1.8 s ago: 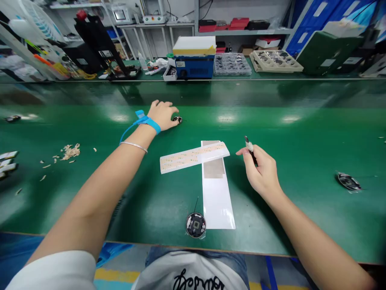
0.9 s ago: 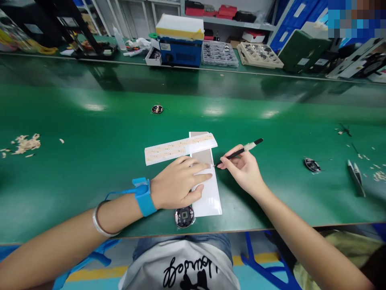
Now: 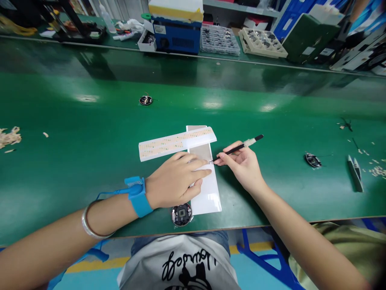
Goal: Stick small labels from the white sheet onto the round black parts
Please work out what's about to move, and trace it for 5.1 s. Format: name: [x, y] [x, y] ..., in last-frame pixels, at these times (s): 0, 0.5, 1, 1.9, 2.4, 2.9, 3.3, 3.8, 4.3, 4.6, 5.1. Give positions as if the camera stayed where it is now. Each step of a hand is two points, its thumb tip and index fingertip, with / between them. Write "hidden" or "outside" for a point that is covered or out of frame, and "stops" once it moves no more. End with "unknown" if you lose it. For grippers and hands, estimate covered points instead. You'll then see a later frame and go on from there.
black tweezers with taped handle: [238, 148] [239, 149] [257, 171] [235, 226] [234, 232] [235, 232] [234, 231] [233, 234] [233, 237] stops
round black part: [182, 213] [182, 213] [178, 214] [182, 209] [181, 207] stops
left hand: [202, 179]/[213, 173] [200, 178]/[211, 173] [183, 214]/[181, 181] [178, 218]/[185, 218] [175, 212]/[180, 217] [176, 212]/[180, 218] [177, 212]/[180, 217] [176, 212]/[180, 218] [181, 215]/[187, 212] [180, 213]/[185, 212] [176, 208]/[184, 209]
right hand: [218, 152]/[225, 151] [220, 153]/[228, 152] [236, 172]/[243, 169] [203, 216]/[207, 213] [203, 217]/[207, 216] stops

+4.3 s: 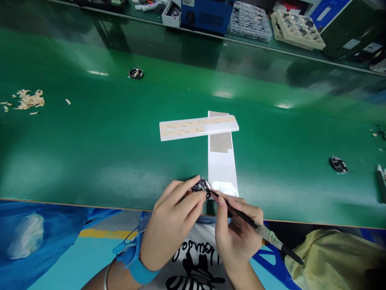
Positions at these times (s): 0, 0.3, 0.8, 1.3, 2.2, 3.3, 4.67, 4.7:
black tweezers with taped handle: [256, 226] [258, 227] [257, 227] [258, 226] [256, 231] [284, 109] [258, 207] [258, 207]
left hand: [200, 198]/[206, 196] [199, 196]/[204, 196] [196, 190]/[203, 193] [196, 190]/[203, 193] [202, 197]/[206, 197] [194, 167]/[196, 143] [205, 197]/[206, 181] [205, 197]/[206, 183]
right hand: [218, 203]/[228, 203] [221, 202]/[229, 203] [220, 201]/[229, 203] [221, 202]/[231, 204] [218, 204]/[226, 205] [239, 123]/[253, 118] [221, 194]/[230, 196] [221, 194]/[230, 196]

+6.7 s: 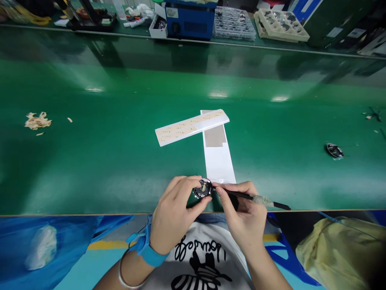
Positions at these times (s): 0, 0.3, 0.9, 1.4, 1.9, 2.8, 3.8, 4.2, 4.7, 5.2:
black tweezers with taped handle: [252, 197] [252, 198] [252, 197] [253, 199] [328, 160] [266, 125] [255, 129] [270, 127] [283, 192] [270, 211]
round black part: [203, 189] [203, 190] [203, 189] [203, 188] [154, 83] [149, 89] stops
round black part: hidden hidden [308, 154] [308, 154] [312, 155] [201, 194] [201, 194] [201, 195] [201, 189] [201, 191]
small grey square label: hidden hidden hidden hidden hidden hidden [225, 145] [229, 139] [221, 176] [218, 184]
left hand: [206, 195]/[203, 188] [207, 196]/[209, 190] [205, 196]/[201, 186] [205, 197]/[200, 189] [163, 88]/[144, 77] [211, 157]/[224, 154] [211, 156]/[225, 153] [211, 199]/[201, 169] [209, 198]/[215, 197] [205, 199]/[213, 204]
right hand: [219, 191]/[223, 191] [219, 191]/[224, 190] [218, 191]/[225, 189] [219, 192]/[226, 191] [302, 161]/[316, 152] [261, 127]/[250, 145] [234, 134]/[244, 131] [246, 130]/[255, 129] [242, 182]/[249, 181] [236, 197]/[247, 199]

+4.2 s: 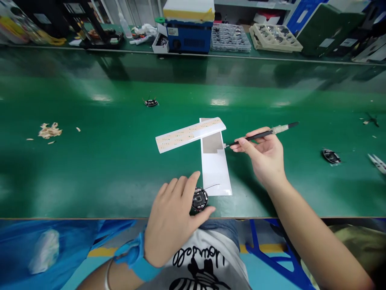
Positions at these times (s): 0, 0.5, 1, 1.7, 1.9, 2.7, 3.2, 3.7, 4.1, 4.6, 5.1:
black tweezers with taped handle: [262, 135] [274, 197] [262, 216] [253, 227] [252, 226] [249, 225] [250, 224] [252, 223] [225, 114] [212, 113] [259, 153]
round black part: [198, 200] [199, 194] [198, 196] [204, 194] [205, 193] stops
small grey square label: [224, 146] [216, 181] [213, 189] hidden hidden hidden hidden hidden hidden hidden hidden
left hand: [207, 204]/[198, 174] [205, 203]/[211, 203] [202, 204]/[210, 209] [201, 195]/[206, 196] [200, 195]/[205, 198] [200, 195]/[206, 198] [204, 201]/[209, 198] [204, 200]/[211, 188] [190, 174]/[188, 153] [184, 167]/[181, 150] [199, 200]/[205, 170]
right hand: [239, 138]/[248, 136] [235, 187]/[242, 187] [231, 202]/[240, 204] [221, 207]/[230, 208] [220, 206]/[229, 208] [219, 205]/[226, 206] [222, 206]/[229, 205] [224, 205]/[231, 202] [203, 128]/[210, 121] [195, 121]/[205, 117] [228, 155]/[239, 154]

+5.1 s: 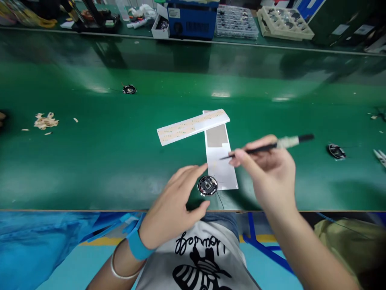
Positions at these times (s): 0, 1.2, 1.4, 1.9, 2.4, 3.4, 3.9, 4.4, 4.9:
black tweezers with taped handle: [268, 147] [254, 185] [254, 185] [255, 184] [256, 184] [257, 184] [321, 181] [376, 184] [350, 148]
round black part: [207, 185] [209, 184] [209, 183] [208, 184] [208, 184] [204, 183] [198, 179] [183, 114] [159, 92]
left hand: [202, 194]/[209, 165] [209, 192]/[213, 187] [209, 192]/[213, 185] [207, 192]/[208, 180] [207, 192]/[208, 180] [207, 192]/[205, 181] [212, 187]/[203, 165] [199, 118]/[186, 100] [185, 111]/[185, 94]
right hand: [235, 149]/[247, 148] [226, 183]/[233, 182] [226, 182]/[234, 181] [226, 181]/[234, 182] [226, 181]/[234, 182] [227, 181]/[234, 180] [308, 174]/[316, 175] [344, 175]/[337, 169] [321, 149]/[338, 153]

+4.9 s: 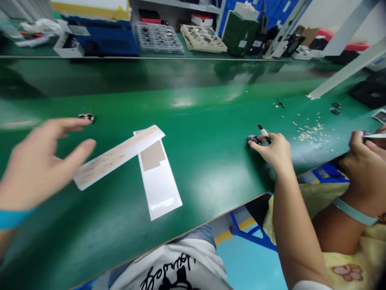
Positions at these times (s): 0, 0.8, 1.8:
black tweezers with taped handle: [265, 135] [175, 141] [177, 145]
round black part: [255, 141] [151, 222] [151, 222]
left hand: [98, 143]/[93, 123] [146, 185]/[163, 174] [147, 183]/[162, 173]
right hand: [249, 141]/[260, 141] [160, 143]/[167, 152] [159, 154]/[172, 149]

